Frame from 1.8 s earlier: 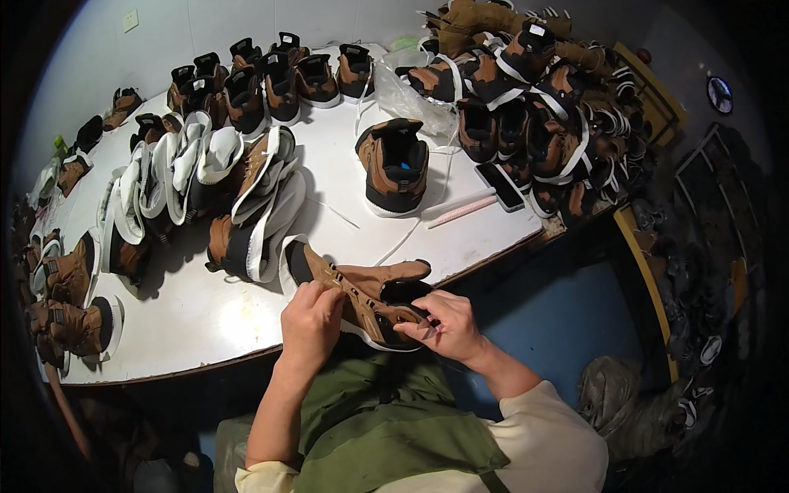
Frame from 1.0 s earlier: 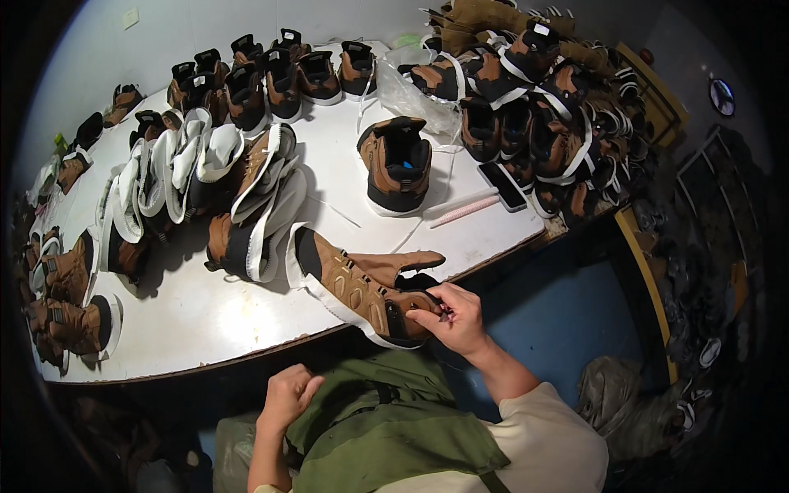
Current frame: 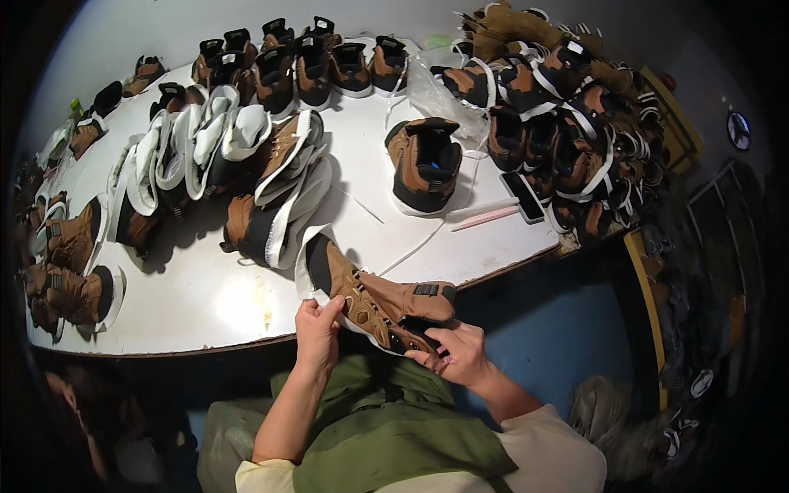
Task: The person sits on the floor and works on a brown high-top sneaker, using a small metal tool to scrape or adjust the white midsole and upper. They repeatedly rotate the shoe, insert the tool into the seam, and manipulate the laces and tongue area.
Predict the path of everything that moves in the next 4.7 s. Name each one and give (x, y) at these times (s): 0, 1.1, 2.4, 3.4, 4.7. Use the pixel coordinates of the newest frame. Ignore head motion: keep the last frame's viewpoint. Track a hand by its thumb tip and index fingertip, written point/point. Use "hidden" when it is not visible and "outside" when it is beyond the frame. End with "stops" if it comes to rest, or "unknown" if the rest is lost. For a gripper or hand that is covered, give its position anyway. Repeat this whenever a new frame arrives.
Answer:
brown high-top sneaker upper: (372, 303) (349, 279) (351, 298) (373, 314) (373, 308)
small metal thread snips: (441, 356) (364, 306) (367, 309) (374, 295) (367, 296)
left hand: (340, 293)/(329, 299) (332, 285)/(321, 273) (341, 296)/(338, 296) (358, 297)/(352, 294) (365, 297)/(357, 291)
right hand: (410, 350)/(430, 338) (351, 312)/(354, 301) (352, 325)/(346, 303) (384, 305)/(378, 280) (388, 301)/(373, 281)

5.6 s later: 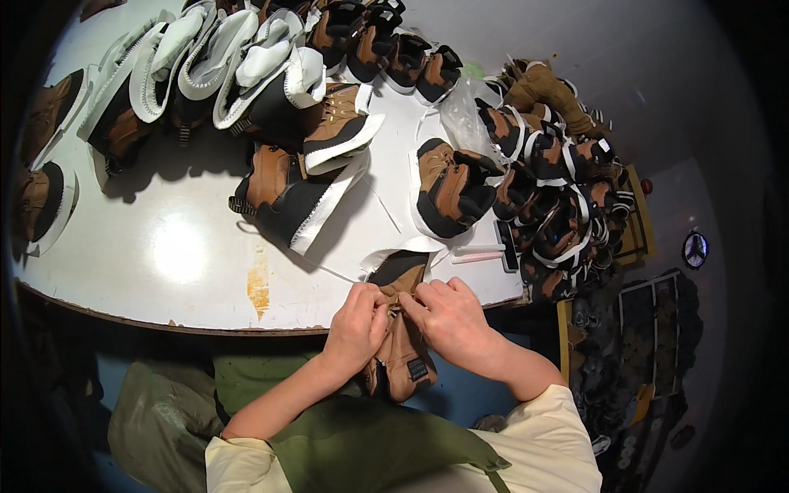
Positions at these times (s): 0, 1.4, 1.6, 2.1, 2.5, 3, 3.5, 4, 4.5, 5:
right hand: (420, 318)/(410, 299) (428, 322)/(419, 295) (427, 321)/(420, 301) (424, 323)/(413, 296) (422, 321)/(412, 296) (423, 320)/(411, 295) (437, 318)/(426, 294) (433, 323)/(428, 306) (429, 324)/(416, 295) (424, 321)/(416, 297)

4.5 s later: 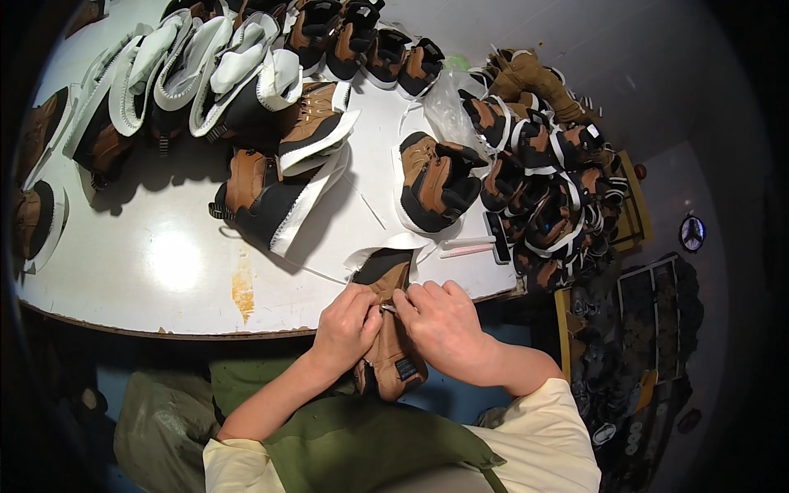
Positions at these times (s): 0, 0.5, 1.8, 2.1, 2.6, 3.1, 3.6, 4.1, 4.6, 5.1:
brown high-top sneaker upper: (388, 323) (388, 322) (387, 322) (385, 323) (382, 320) (380, 321) (379, 321) (383, 335) (374, 340) (362, 332)
small metal thread snips: (388, 308) (387, 305) (384, 305) (383, 306) (427, 253) (422, 285) (421, 285) (421, 285) (421, 285) (392, 283)
right hand: (415, 321)/(400, 292) (410, 318)/(400, 294) (408, 317)/(397, 296) (406, 318)/(397, 299) (421, 271)/(425, 251) (414, 285)/(406, 292) (400, 288)/(394, 284) (393, 293)/(385, 289) (403, 281)/(389, 285) (379, 294)/(351, 281)

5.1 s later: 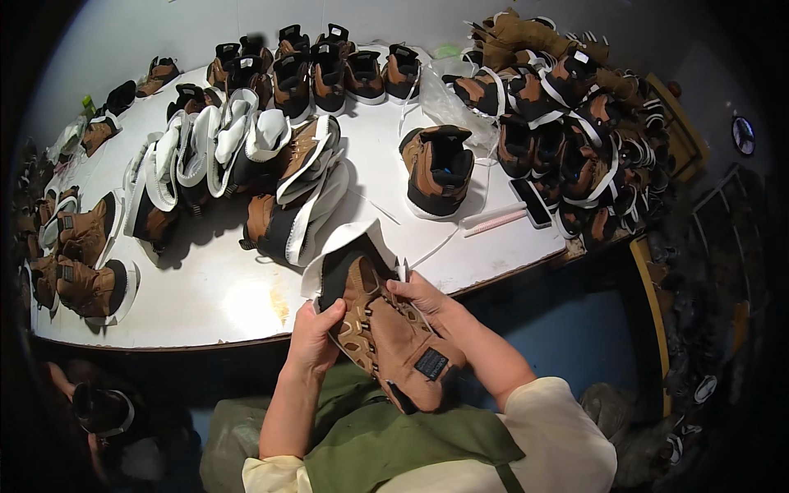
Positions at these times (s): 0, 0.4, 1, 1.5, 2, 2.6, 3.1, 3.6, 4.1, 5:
brown high-top sneaker upper: (376, 318) (370, 314) (370, 317) (369, 318) (372, 321) (374, 321) (374, 322) (375, 331) stops
small metal thread snips: (402, 270) (423, 260) (417, 262) (408, 266) (410, 277) (412, 277) (411, 276) (411, 281) (417, 281) (404, 286)
left hand: (339, 300)/(346, 282) (324, 299)/(327, 283) (325, 300)/(324, 283) (346, 294)/(292, 246) (348, 282)/(335, 257) (346, 283)/(337, 260) (339, 285)/(307, 253) (339, 320)/(340, 303) (339, 313)/(340, 299) (345, 321)/(339, 318)
right hand: (385, 281)/(369, 277) (394, 275)/(401, 280) (393, 279)/(385, 279) (388, 282)/(373, 284) (389, 294)/(365, 289) (391, 295)/(370, 276) (390, 291)/(368, 276) (387, 299)/(366, 284) (390, 299)/(373, 287) (370, 304)/(372, 311)

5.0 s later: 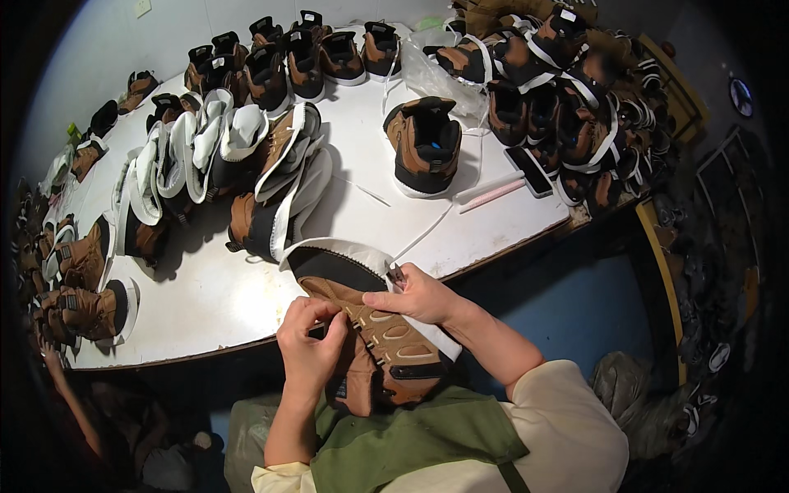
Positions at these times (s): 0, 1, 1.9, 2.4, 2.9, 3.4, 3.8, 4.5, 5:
brown high-top sneaker upper: (372, 327) (363, 328) (359, 330) (359, 330) (358, 329) (358, 328) (357, 327) (349, 330) (346, 332)
small metal thread snips: (396, 274) (380, 275) (375, 279) (373, 281) (371, 279) (370, 278) (359, 289) (339, 309) (334, 317)
left hand: (338, 316)/(331, 313) (331, 320)/(325, 316) (326, 326)/(319, 320) (326, 324)/(322, 322) (325, 330)/(317, 326) (329, 321)/(322, 316) (325, 321)/(318, 319) stops
right hand: (361, 296)/(364, 303) (352, 300)/(352, 302) (347, 304)/(347, 305) (346, 306)/(345, 304) (345, 306)/(347, 305) (345, 304)/(350, 306) (345, 308)/(351, 291) (356, 320)/(346, 296) (358, 322)/(350, 308)

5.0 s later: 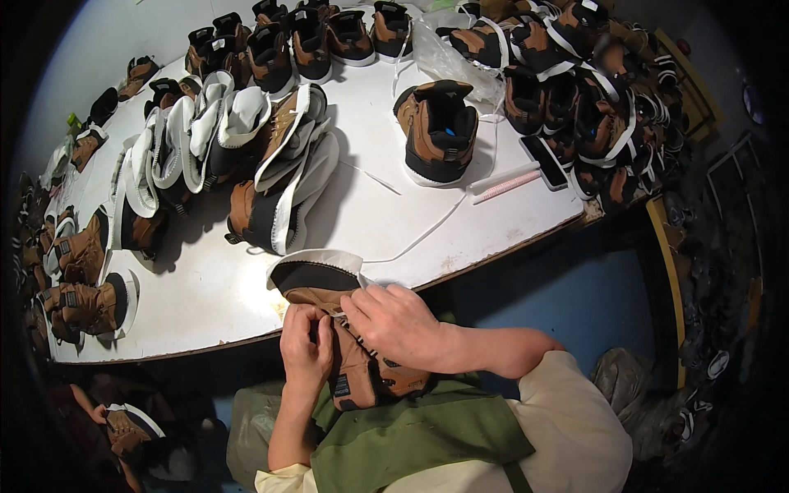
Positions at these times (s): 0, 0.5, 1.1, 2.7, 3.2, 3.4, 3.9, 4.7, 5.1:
small metal thread snips: (339, 316) (336, 313) (335, 309) (385, 279) (376, 279) stops
left hand: (323, 318)/(317, 319) (324, 318)/(318, 319) (324, 316)/(318, 317) (377, 411)/(369, 365) (337, 405)/(346, 375) (336, 406)/(345, 376) (337, 408)/(344, 379) (344, 409)/(347, 377) (332, 407)/(339, 378)
right hand: (364, 320)/(356, 306) (362, 321)/(349, 300) (362, 319)/(351, 300) (379, 302)/(368, 299) (372, 301)/(364, 306) stops

